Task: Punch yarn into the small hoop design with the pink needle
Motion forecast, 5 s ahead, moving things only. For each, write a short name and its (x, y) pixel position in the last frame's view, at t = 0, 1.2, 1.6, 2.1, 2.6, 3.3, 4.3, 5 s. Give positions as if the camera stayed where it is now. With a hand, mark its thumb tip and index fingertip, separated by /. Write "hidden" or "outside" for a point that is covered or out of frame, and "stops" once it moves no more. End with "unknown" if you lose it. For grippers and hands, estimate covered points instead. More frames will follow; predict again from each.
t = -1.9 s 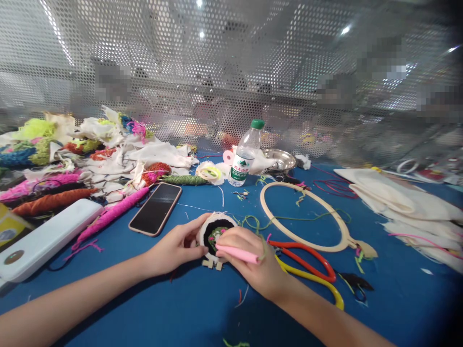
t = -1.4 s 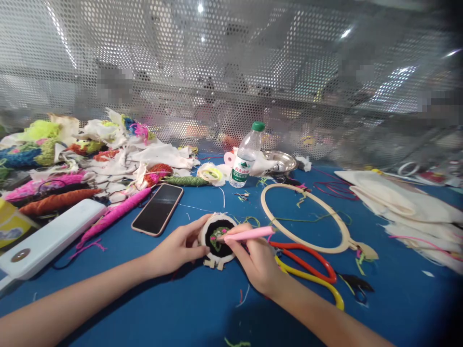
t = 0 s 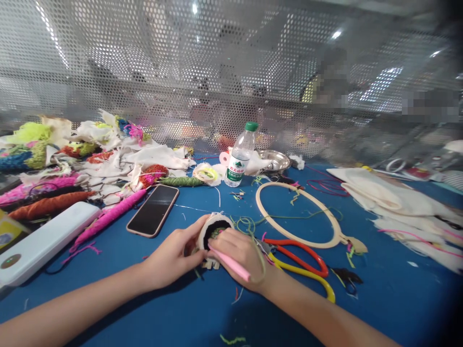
pink punch needle: (230, 263) (231, 243) (237, 252) (241, 249) (240, 248) (235, 251) (236, 233) (225, 248)
right hand: (210, 252)/(210, 255) (210, 249)/(209, 247) (218, 253)/(212, 252) (222, 250)/(217, 245) (222, 251)/(216, 245) (215, 252)/(210, 250) (226, 239)/(218, 243) (217, 247)/(211, 248)

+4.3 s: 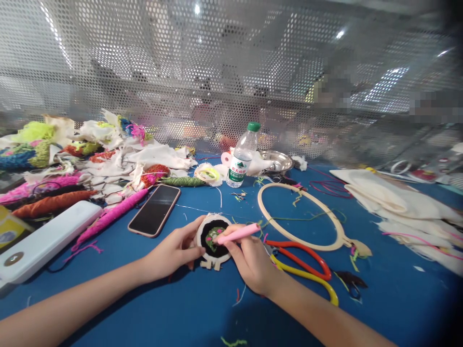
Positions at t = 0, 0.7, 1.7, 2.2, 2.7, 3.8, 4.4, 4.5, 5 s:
pink punch needle: (238, 234) (226, 249) (232, 239) (240, 231) (240, 231) (245, 230) (245, 229) (246, 230) (230, 246)
right hand: (228, 240)/(219, 244) (219, 248)/(212, 249) (218, 243)/(213, 244) (226, 237)/(220, 239) (224, 239)/(219, 241) (227, 235)/(223, 240) (224, 235)/(225, 244) (225, 234)/(225, 243) (216, 243)/(221, 253)

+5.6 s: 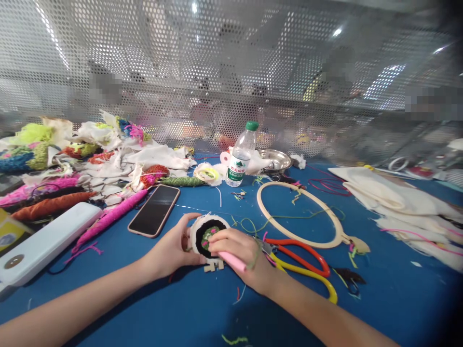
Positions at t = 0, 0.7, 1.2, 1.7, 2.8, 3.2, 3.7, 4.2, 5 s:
pink punch needle: (231, 260) (233, 230) (240, 223) (242, 228) (244, 238) (250, 236) (249, 239) (227, 265) (246, 232)
left hand: (209, 260)/(204, 222) (214, 260)/(208, 238) (213, 260)/(208, 237) (213, 260)/(208, 238) (213, 259)/(209, 237) (213, 259)/(208, 237) (213, 260)/(210, 236) (214, 264)/(213, 230) (211, 260)/(212, 230)
right hand: (218, 253)/(209, 256) (220, 240)/(218, 241) (227, 233)/(225, 235) (228, 237)/(222, 239) (227, 240)/(227, 245) (229, 238)/(231, 245) (228, 242)/(229, 247) (214, 255)/(221, 264) (232, 237)/(228, 242)

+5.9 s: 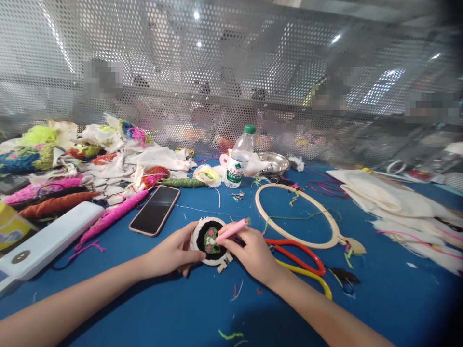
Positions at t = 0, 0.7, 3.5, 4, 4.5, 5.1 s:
pink punch needle: (232, 230) (241, 231) (230, 253) (230, 253) (230, 253) (234, 261)
left hand: (210, 254)/(212, 229) (208, 255)/(211, 229) (212, 258)/(211, 236) (212, 259)/(210, 236) (212, 260)/(209, 240) (209, 258)/(211, 236)
right hand: (219, 240)/(218, 239) (228, 234)/(222, 238) unknown

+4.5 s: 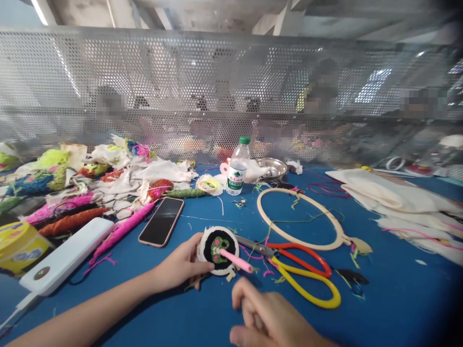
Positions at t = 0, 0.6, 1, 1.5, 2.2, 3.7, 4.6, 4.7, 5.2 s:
pink punch needle: (236, 260) (239, 266) (245, 243) (243, 260) (245, 256) (259, 283) (262, 270) (261, 268) (239, 271)

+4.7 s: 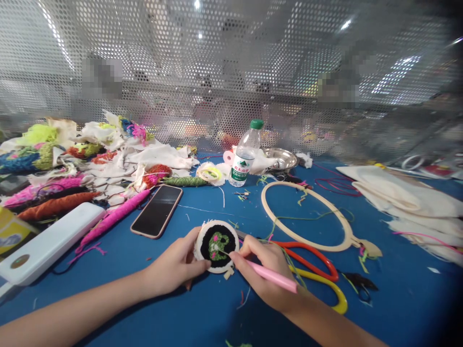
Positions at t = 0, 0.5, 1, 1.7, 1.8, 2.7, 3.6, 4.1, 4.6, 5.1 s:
small embroidery hoop with black and green design: (217, 247) (219, 249) (212, 256) (218, 253) (218, 254) (218, 252) (218, 254) stops
pink punch needle: (268, 275) (240, 274) (251, 269) (244, 240) (247, 239) (253, 233) (234, 257) (248, 249) (244, 231) (244, 242)
left hand: (213, 263)/(214, 239) (215, 270)/(217, 238) (207, 234)/(211, 231) (215, 265)/(211, 249) (215, 266)/(210, 248) (216, 263)/(212, 246) (217, 269)/(216, 241) (216, 275)/(203, 251) (213, 266)/(199, 248) (213, 278)/(217, 229)
right hand: (233, 254)/(246, 267) (219, 249)/(229, 262) (223, 277)/(219, 268) (230, 247)/(230, 250) (231, 246)/(230, 248) (239, 238)/(234, 240) (224, 254)/(224, 257) (230, 249)/(234, 255) (235, 231)/(229, 242) (237, 244)/(227, 252)

